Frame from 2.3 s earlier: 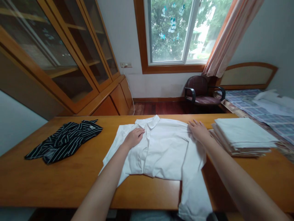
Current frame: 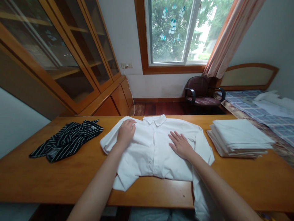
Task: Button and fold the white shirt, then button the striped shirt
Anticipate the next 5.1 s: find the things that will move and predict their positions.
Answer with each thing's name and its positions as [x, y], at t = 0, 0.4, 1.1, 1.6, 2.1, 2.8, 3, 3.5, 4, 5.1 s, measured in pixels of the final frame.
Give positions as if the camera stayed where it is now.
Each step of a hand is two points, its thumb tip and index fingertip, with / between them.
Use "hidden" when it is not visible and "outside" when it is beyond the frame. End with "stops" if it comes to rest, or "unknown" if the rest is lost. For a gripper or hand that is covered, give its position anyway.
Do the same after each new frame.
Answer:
white button-up shirt: [156, 149] [157, 148] [159, 142] [159, 138] [158, 140] [158, 143] [158, 142] [158, 141] [158, 140] [158, 136]
left hand: [133, 125]/[137, 123] [146, 148]/[149, 145] [150, 150]/[146, 152] [143, 159]/[148, 156] [137, 150]/[140, 150] [145, 145]/[146, 138] [145, 145]/[147, 137] [155, 167]/[151, 157] [147, 146]/[148, 144] [143, 138]/[145, 134]
right hand: [170, 144]/[168, 136] [168, 144]/[167, 143] [168, 146]/[168, 152] [169, 141]/[169, 147] [172, 139]/[173, 146] [173, 148]/[170, 142] [173, 145]/[169, 141] [171, 161]/[170, 157] [172, 140]/[172, 144] [168, 152]/[170, 156]

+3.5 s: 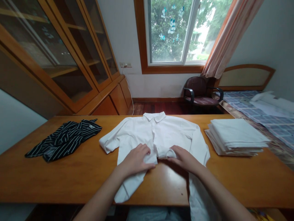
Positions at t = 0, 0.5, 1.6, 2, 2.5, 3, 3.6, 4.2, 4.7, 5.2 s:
left hand: [153, 165]/[149, 156] [146, 145]/[146, 143] [142, 137]/[144, 133] [142, 138]/[144, 133] [142, 138]/[144, 133] [142, 138]/[144, 133] [142, 138]/[144, 133] [140, 137]/[144, 133] [140, 138]/[140, 141] [150, 170]/[150, 170]
right hand: [170, 159]/[168, 155] [171, 139]/[170, 143] [166, 151]/[168, 155] [163, 153]/[160, 148] [169, 148]/[169, 142] [169, 142]/[162, 138] [166, 153]/[162, 149] [179, 140]/[178, 141] [177, 144]/[175, 139] [177, 144]/[175, 139]

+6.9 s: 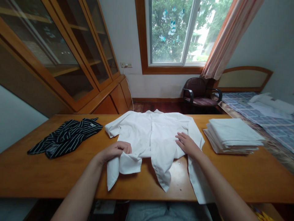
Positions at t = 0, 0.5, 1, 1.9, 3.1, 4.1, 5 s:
white button-up shirt: [156, 140] [155, 143] [156, 143] [155, 146] stops
left hand: [129, 154]/[120, 156] [135, 150]/[136, 151] [146, 143]/[148, 136] [145, 140]/[147, 134] [145, 141]/[146, 133] unknown
right hand: [177, 141]/[175, 137] [177, 155]/[176, 157] [168, 161]/[165, 157] [180, 164]/[184, 168] [194, 164]/[181, 155] [183, 140]/[185, 142] [179, 160]/[178, 164]

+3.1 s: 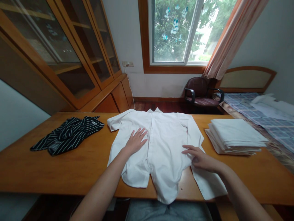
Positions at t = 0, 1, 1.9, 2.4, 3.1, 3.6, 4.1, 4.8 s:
white button-up shirt: [156, 147] [155, 147] [155, 146] [155, 146] [155, 147] [154, 149] [154, 154] [155, 156]
right hand: [196, 164]/[182, 154] [184, 139]/[187, 142] [180, 159]/[179, 164] [170, 155]/[169, 147] [186, 175]/[192, 178] [183, 147]/[184, 151] [170, 151]/[168, 143] [176, 158]/[171, 149]

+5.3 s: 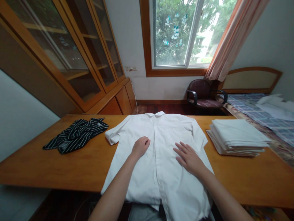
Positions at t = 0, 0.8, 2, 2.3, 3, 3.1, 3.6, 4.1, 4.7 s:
white button-up shirt: [156, 157] [156, 156] [156, 149] stops
left hand: [149, 140]/[147, 145] [150, 142]/[152, 141] [150, 135]/[153, 136] [152, 136]/[154, 137] [154, 140]/[155, 138] stops
right hand: [177, 158]/[173, 149] [176, 148]/[174, 149] [160, 137]/[158, 137] [160, 137]/[159, 137] [161, 135]/[160, 135] [161, 136]/[160, 136] [159, 138]/[157, 139] [159, 138]/[157, 139] [162, 135]/[160, 136]

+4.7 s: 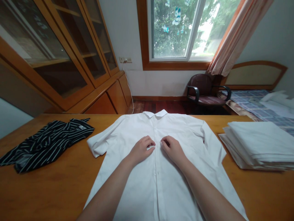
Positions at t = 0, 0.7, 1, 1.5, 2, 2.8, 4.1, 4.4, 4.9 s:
right hand: [163, 142]/[161, 143] [153, 158]/[154, 160] [153, 157]/[155, 159] [154, 155]/[156, 157] [160, 151]/[160, 152] [162, 148]/[160, 152] [160, 146]/[157, 146] stops

